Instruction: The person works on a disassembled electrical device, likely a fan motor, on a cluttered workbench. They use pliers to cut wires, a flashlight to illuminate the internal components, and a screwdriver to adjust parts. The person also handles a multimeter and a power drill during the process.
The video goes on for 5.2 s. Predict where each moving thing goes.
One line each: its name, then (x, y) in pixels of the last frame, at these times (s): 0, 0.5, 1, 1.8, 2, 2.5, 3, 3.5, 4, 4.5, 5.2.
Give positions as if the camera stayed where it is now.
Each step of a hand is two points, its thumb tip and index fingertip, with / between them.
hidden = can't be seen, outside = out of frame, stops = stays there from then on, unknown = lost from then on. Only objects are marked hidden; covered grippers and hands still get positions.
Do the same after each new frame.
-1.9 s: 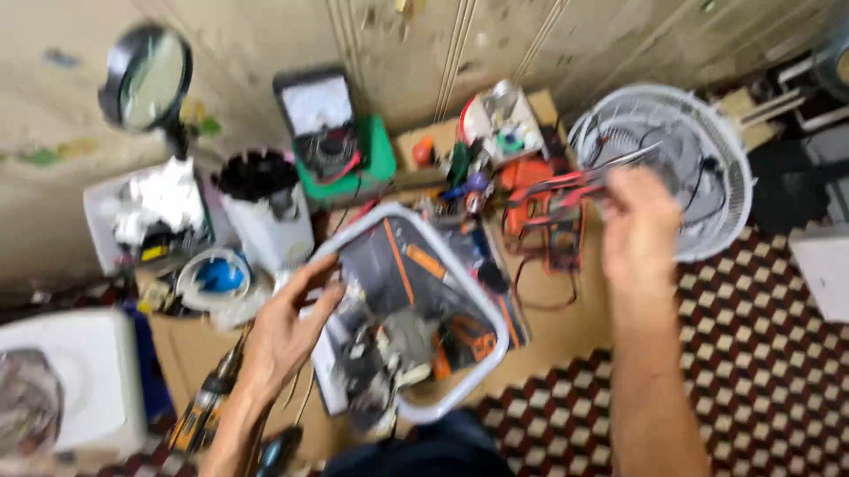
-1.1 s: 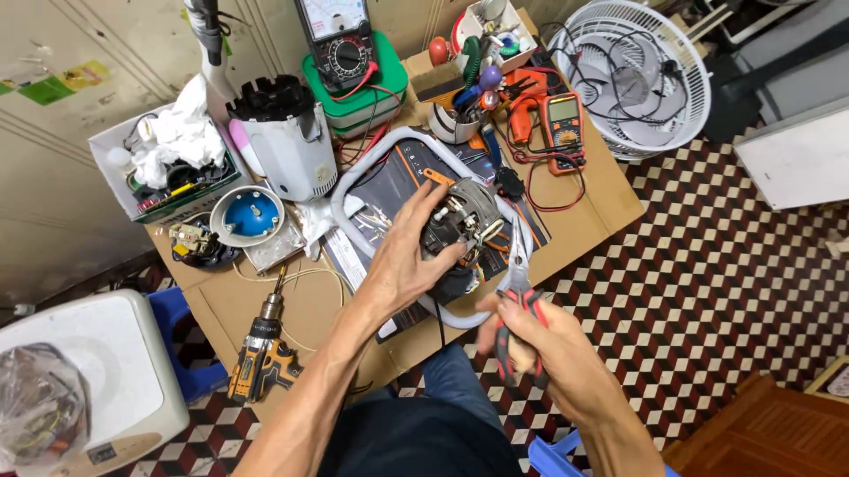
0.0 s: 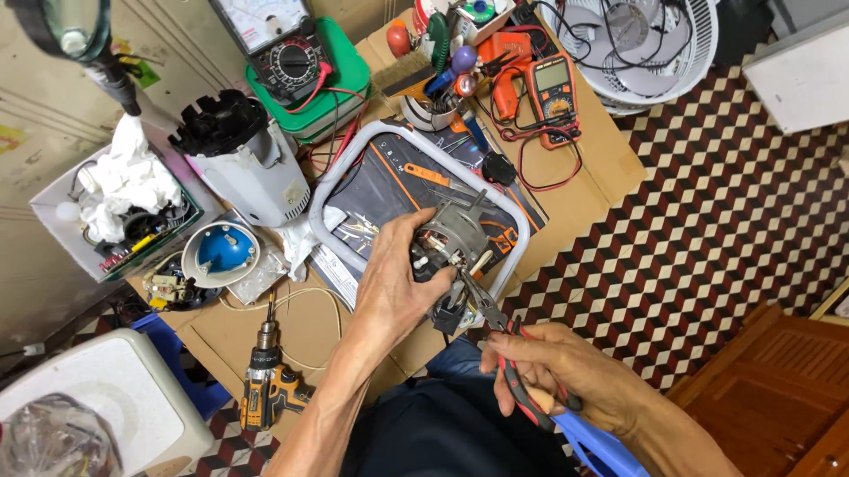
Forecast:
red-handled long-nose pliers: (511, 344) (500, 356) (498, 356) (495, 358) (495, 359) (496, 359) (511, 354) (505, 354) (510, 354) (507, 351) (596, 339)
left hand: (449, 274)/(428, 212) (456, 278)/(429, 217) (458, 281)/(431, 219) (457, 282)/(429, 219) (458, 283)/(430, 220) (460, 281)/(431, 221) (460, 279)/(433, 221) (456, 283)/(436, 217) (459, 283)/(437, 219) (455, 281)/(435, 217) (419, 258)/(386, 205)
right hand: (497, 336)/(494, 371) (499, 339)/(489, 381) (495, 341)/(486, 380) (491, 344)/(482, 382) (491, 346)/(484, 383) (488, 345)/(489, 380) (509, 338)/(506, 371) (500, 342)/(499, 377) (499, 344)/(504, 379) (498, 340)/(502, 374) (604, 343)/(570, 352)

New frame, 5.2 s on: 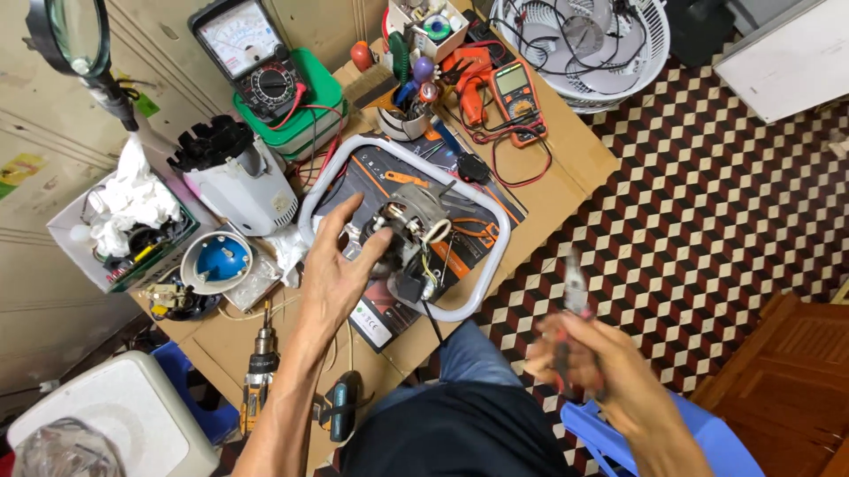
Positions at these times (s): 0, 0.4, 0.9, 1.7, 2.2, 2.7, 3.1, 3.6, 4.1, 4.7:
red-handled long-nose pliers: (576, 318) (504, 236) (469, 202) (477, 225) stops
fan motor on grey tubular stand: (409, 225) (402, 213) (394, 212) (377, 247) (365, 272) (366, 269) (341, 270) (315, 266) (282, 296) (338, 241)
left hand: (387, 235)/(359, 194) (409, 232)/(380, 197) (404, 230)/(367, 209) (435, 260)/(347, 251) (428, 264)/(348, 256) (430, 266)/(348, 262) (433, 268)/(334, 270) (423, 277)/(342, 276) (371, 278)/(335, 261) (415, 263)/(379, 231)
right hand: (571, 310)/(543, 325) (499, 249)/(503, 264) (473, 211)/(483, 203) (383, 212)/(371, 208) (380, 213)/(374, 211) (387, 215)/(371, 211) (388, 201)/(374, 201) (413, 213)/(401, 204) (416, 217)/(406, 207) (454, 213)/(455, 190)

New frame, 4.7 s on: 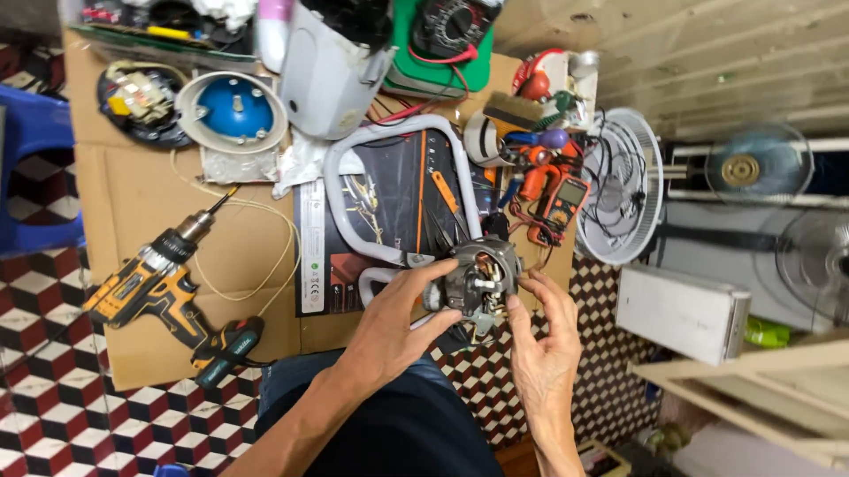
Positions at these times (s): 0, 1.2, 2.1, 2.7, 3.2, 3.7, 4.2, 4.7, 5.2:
fan motor on grey tubular stand: (475, 282) (453, 273) (492, 264) (489, 272) (476, 268) (488, 267) (484, 254) (472, 260) (486, 262)
black flashlight with orange rim: (498, 238) (498, 238) (543, 256) (577, 354) (469, 366) (491, 337) (505, 321) (473, 321) (463, 321)
left hand: (457, 319)/(449, 263) (353, 240)/(357, 248) (446, 229)/(446, 195) (479, 304)/(484, 243) (468, 298)/(474, 241) (471, 289)/(484, 237) (462, 275)/(475, 219) (453, 284)/(470, 221) (477, 295)/(490, 230)
right hand: (512, 302)/(522, 282) (493, 293)/(499, 280) (541, 255)/(551, 248) (526, 358)/(607, 339) (433, 383)/(472, 351) (442, 355)/(484, 319) (466, 322)/(473, 300) (423, 324)/(448, 301) (416, 358)/(443, 303)

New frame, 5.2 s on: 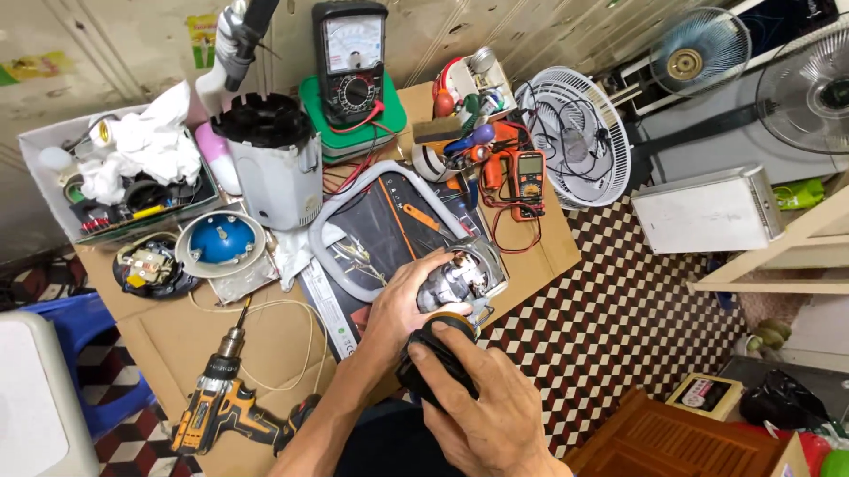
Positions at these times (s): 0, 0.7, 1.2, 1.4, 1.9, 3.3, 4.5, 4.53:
fan motor on grey tubular stand: (458, 280) (459, 281) (458, 282) (457, 284) (466, 278) (448, 263) (412, 259) (415, 258)
black flashlight with orange rim: (439, 358) (421, 360) (436, 361) (450, 373) (583, 390) (601, 266) (453, 245) (457, 245)
left hand: (464, 312)/(447, 253) (464, 313)/(450, 257) (461, 316)/(448, 255) (465, 311)/(445, 254) (463, 309)/(437, 255) (451, 358)/(410, 341) (460, 335)/(424, 325) (462, 334)/(421, 324)
right hand: (429, 397)/(419, 351) (419, 401)/(398, 348) (433, 402)/(417, 352) (439, 417)/(434, 372) (549, 399)/(608, 361) (593, 270)/(585, 233) (460, 229)/(448, 214) (465, 226)/(448, 218)

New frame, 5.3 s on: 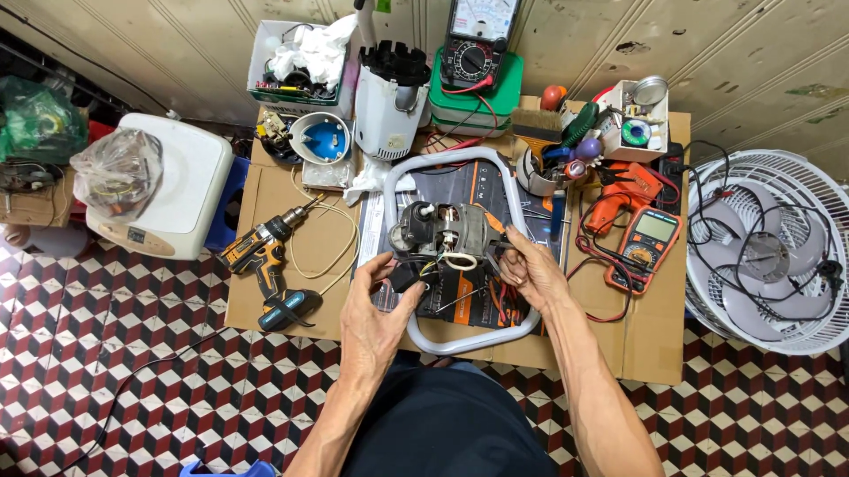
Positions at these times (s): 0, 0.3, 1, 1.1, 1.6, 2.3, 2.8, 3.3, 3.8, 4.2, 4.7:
fan motor on grey tubular stand: (446, 232) (443, 232) (443, 233) (444, 234) (445, 233) (435, 233) (402, 241) (394, 247) (394, 251) (403, 243) (408, 240)
left hand: (420, 290)/(389, 256) (420, 287)/(387, 248) (433, 268)/(399, 215) (434, 268)/(400, 215) (434, 268)/(401, 218) (403, 228)/(399, 195) (356, 237)/(359, 207) (329, 274)/(341, 247) (406, 294)/(371, 218) (413, 276)/(398, 221) (339, 280)/(333, 267)
right hand: (513, 230)/(520, 259) (514, 240)/(506, 255) (516, 243)/(508, 256) (515, 242)/(510, 252) (514, 244)/(508, 259) (511, 235)/(504, 247) (499, 232)/(491, 253) (492, 230)/(493, 254) (495, 229)/(494, 254) (496, 231)/(491, 253) (518, 240)/(491, 262)

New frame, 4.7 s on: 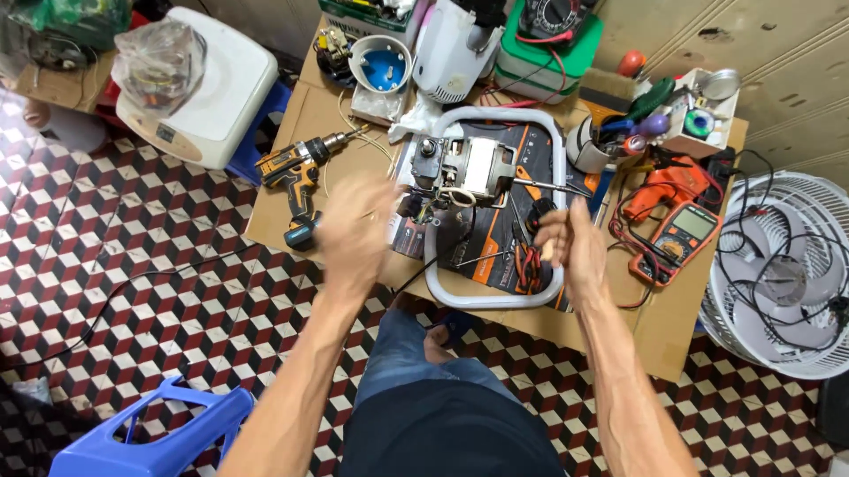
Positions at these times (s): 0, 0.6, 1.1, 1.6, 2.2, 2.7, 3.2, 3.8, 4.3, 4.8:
black power cord with plug: (139, 276) (447, 322) (358, 364) (330, 321) (316, 249) (250, 190) (235, 178) (185, 150) (252, 275) (350, 279)
left hand: (400, 194)/(394, 181) (456, 309)/(450, 315) (315, 318)/(338, 322) (266, 267)/(274, 265) (232, 159)/(251, 160) (62, 1)/(125, 15) (140, 12)/(180, 28) (161, 100)/(223, 118) (228, 115)/(240, 117) (331, 283)/(351, 281)
right hand: (581, 202)/(542, 222) (443, 371)/(449, 337) (400, 332)/(380, 361) (409, 327)/(388, 356) (428, 297)/(407, 314) (440, 294)/(428, 312) (410, 290)/(411, 331) (195, 196)/(203, 238) (362, 407)/(368, 399) (336, 297)/(343, 279)

